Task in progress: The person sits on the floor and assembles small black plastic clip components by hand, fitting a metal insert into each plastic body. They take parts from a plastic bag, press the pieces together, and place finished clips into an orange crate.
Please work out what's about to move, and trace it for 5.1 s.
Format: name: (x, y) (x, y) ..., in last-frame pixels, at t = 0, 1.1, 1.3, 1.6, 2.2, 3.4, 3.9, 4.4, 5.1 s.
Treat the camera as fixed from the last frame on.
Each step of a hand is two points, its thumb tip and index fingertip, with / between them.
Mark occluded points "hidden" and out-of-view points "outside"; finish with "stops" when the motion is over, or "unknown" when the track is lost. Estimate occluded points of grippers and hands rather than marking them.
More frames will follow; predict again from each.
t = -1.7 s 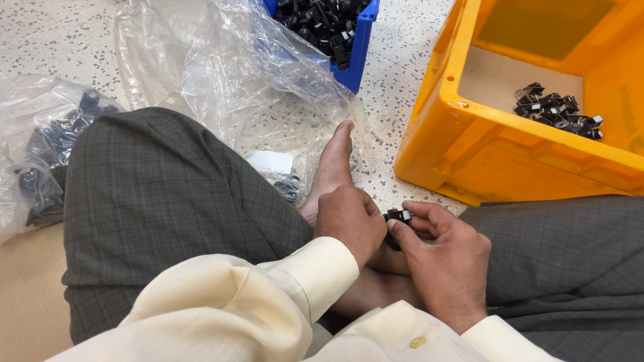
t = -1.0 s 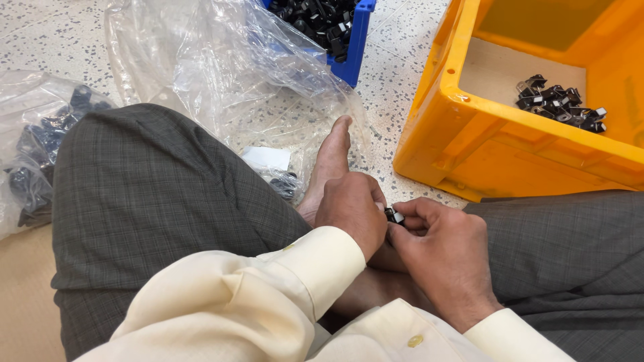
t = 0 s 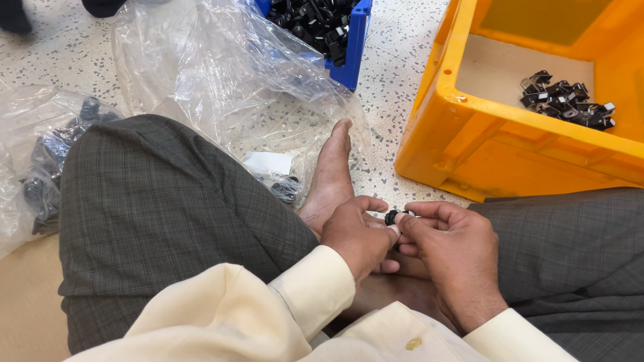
black clip with metal insert and oval base: (396, 217) (399, 222) (397, 222) (383, 227) (387, 222) (371, 217) (382, 220) (387, 209) (382, 212)
left hand: (395, 234)/(387, 209) (398, 238)/(408, 200) (390, 240)/(397, 203) (376, 242)/(373, 212) (384, 236)/(379, 208) (383, 228)/(362, 203) (392, 221)/(389, 208) (377, 204)/(372, 200) (377, 207)/(368, 202)
right hand: (404, 218)/(406, 211) (415, 220)/(411, 227) (420, 221)/(415, 225) (409, 220)/(402, 229) (406, 232)/(399, 237) (400, 232)/(394, 231) (409, 228)/(408, 230) (405, 223)/(411, 218) (400, 223)/(401, 227)

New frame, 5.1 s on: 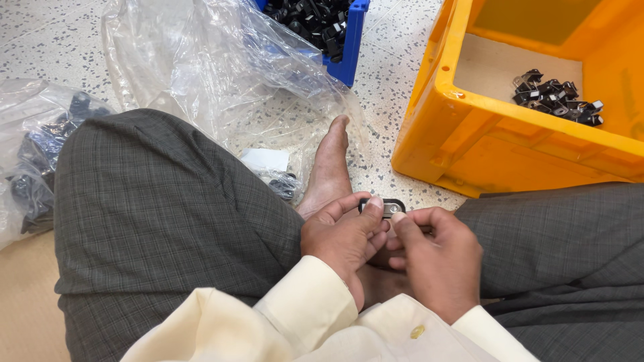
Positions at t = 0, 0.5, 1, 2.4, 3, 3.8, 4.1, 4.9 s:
black clip with metal insert and oval base: (383, 207) (399, 206) (399, 208) (386, 205) (382, 207) (368, 152) hidden hidden
left hand: (379, 202)/(369, 197) (386, 205)/(382, 206) (383, 204)/(385, 217) (381, 208)/(372, 214) (376, 208)/(372, 215) (319, 171)/(330, 163) (276, 154)/(279, 151) (291, 123)/(283, 113)
right hand: (400, 218)/(401, 221) (406, 212)/(406, 219) (405, 212)/(405, 220) (395, 223)/(390, 236) (406, 225)/(396, 213) (389, 137)/(389, 142) outside (366, 93)/(333, 114)

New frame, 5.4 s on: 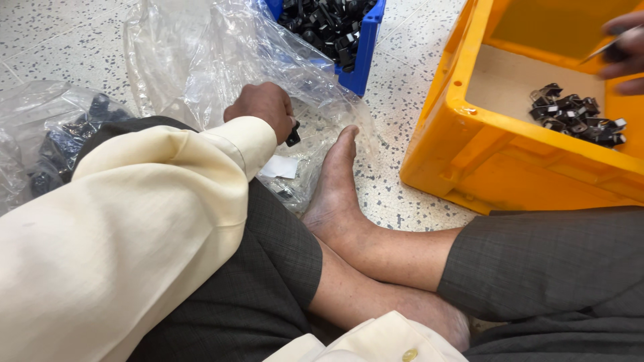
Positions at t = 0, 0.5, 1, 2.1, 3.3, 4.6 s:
black clip with metal insert: (610, 51) (616, 132) (446, 222) (413, 250) (397, 245) (390, 235)
black oval plastic base: (293, 135) (325, 121) (410, 206) (386, 243) (387, 245) (384, 239)
left hand: (293, 122)/(293, 116) (315, 111)/(312, 107) (403, 213)/(404, 203) (385, 245)/(382, 236) (383, 234)/(385, 233) (388, 260)/(380, 227)
right hand: (528, 35)/(528, 12) (633, 102)/(599, 99) (469, 217)/(457, 211) (415, 253)/(426, 241) (394, 253)/(402, 241) (420, 233)/(412, 236)

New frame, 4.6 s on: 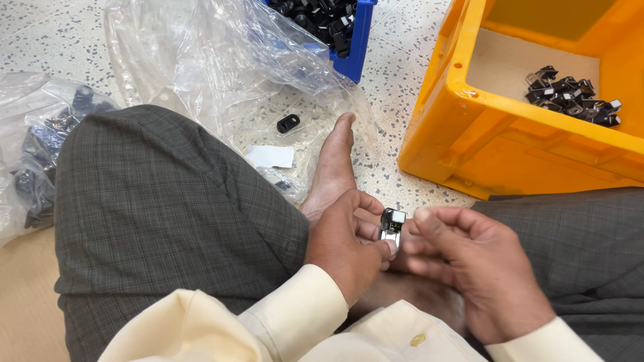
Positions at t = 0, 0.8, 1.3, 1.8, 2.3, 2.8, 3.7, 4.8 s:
black clip with metal insert: (394, 223) (398, 233) (396, 235) (396, 233) (400, 243) (394, 242) (382, 230) (383, 230)
black oval plastic base: (388, 227) (396, 242) (392, 240) (391, 240) (394, 249) (390, 247) (380, 237) (385, 237)
left hand: (393, 248)/(383, 216) (395, 251)/(391, 221) (385, 246)/(379, 222) (390, 249)/(389, 226) (389, 257)/(396, 233) (381, 255)/(386, 240) (377, 245)/(379, 213) (393, 230)/(385, 219)
right hand: (425, 220)/(416, 223) (416, 231)/(406, 237) (420, 231)/(411, 240) (406, 239)/(400, 248) (421, 243)/(409, 252) (419, 243)/(413, 248) (394, 252)/(398, 256) (409, 243)/(401, 249)

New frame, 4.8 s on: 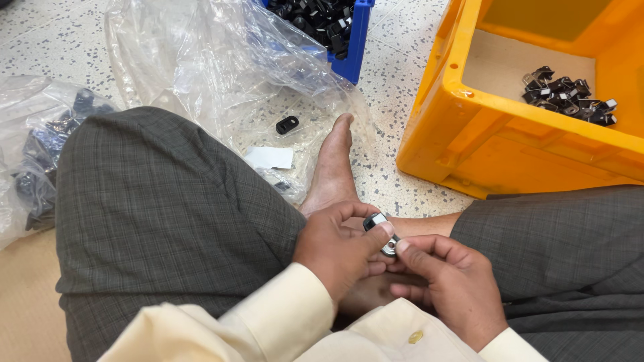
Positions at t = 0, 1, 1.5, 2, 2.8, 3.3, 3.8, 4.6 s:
black clip with metal insert: (381, 229) (390, 227) (403, 219) (403, 221) (410, 225) (414, 224) (415, 219) hidden
black oval plastic base: (383, 236) (394, 228) (405, 220) (404, 222) (411, 226) (414, 228) (415, 224) hidden
left hand: (391, 229)/(383, 218) (400, 225)/(396, 221) (392, 206)/(397, 218) (402, 218)/(392, 212) (406, 224)/(400, 223) (393, 210)/(402, 225) (403, 221)/(400, 218) (289, 116)/(284, 111)
right hand: (407, 242)/(399, 248) (418, 236)/(417, 232) (417, 236)/(415, 233) (419, 236)/(409, 241) (423, 236)/(413, 245) (439, 221)/(430, 218) (445, 220)/(436, 220) outside

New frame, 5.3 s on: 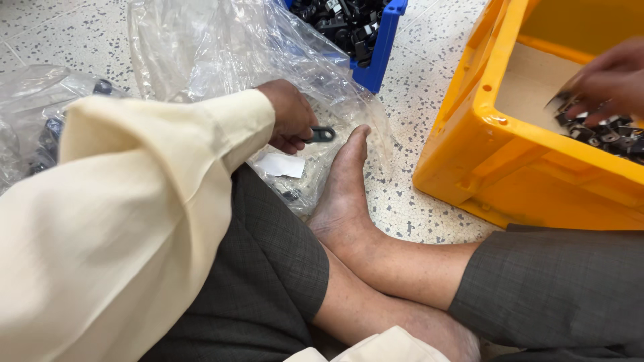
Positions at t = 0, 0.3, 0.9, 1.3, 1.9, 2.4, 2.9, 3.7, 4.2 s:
black oval plastic base: (319, 135) (367, 201) (377, 279) (380, 277) (399, 275) (410, 275) (408, 270) (405, 261) (396, 268)
black clip with metal insert: (563, 99) (582, 148) (490, 269) (467, 258) (451, 260) (423, 264) (425, 260) (408, 254) (401, 257)
left hand: (317, 135)/(319, 135) (352, 193)/(365, 152) (367, 256)/(372, 246) (366, 258)/(370, 245) (385, 256)/(383, 257) (402, 255)/(396, 267) (406, 265)/(407, 259) (409, 281)/(397, 253) (391, 273)/(377, 255)
right hand: outside (620, 134)/(607, 112) (485, 292)/(497, 257) (465, 274)/(474, 241) (454, 275)/(463, 244) (419, 272)/(436, 251) (425, 271)/(432, 248) (424, 257)/(425, 251) (411, 256)/(413, 248)

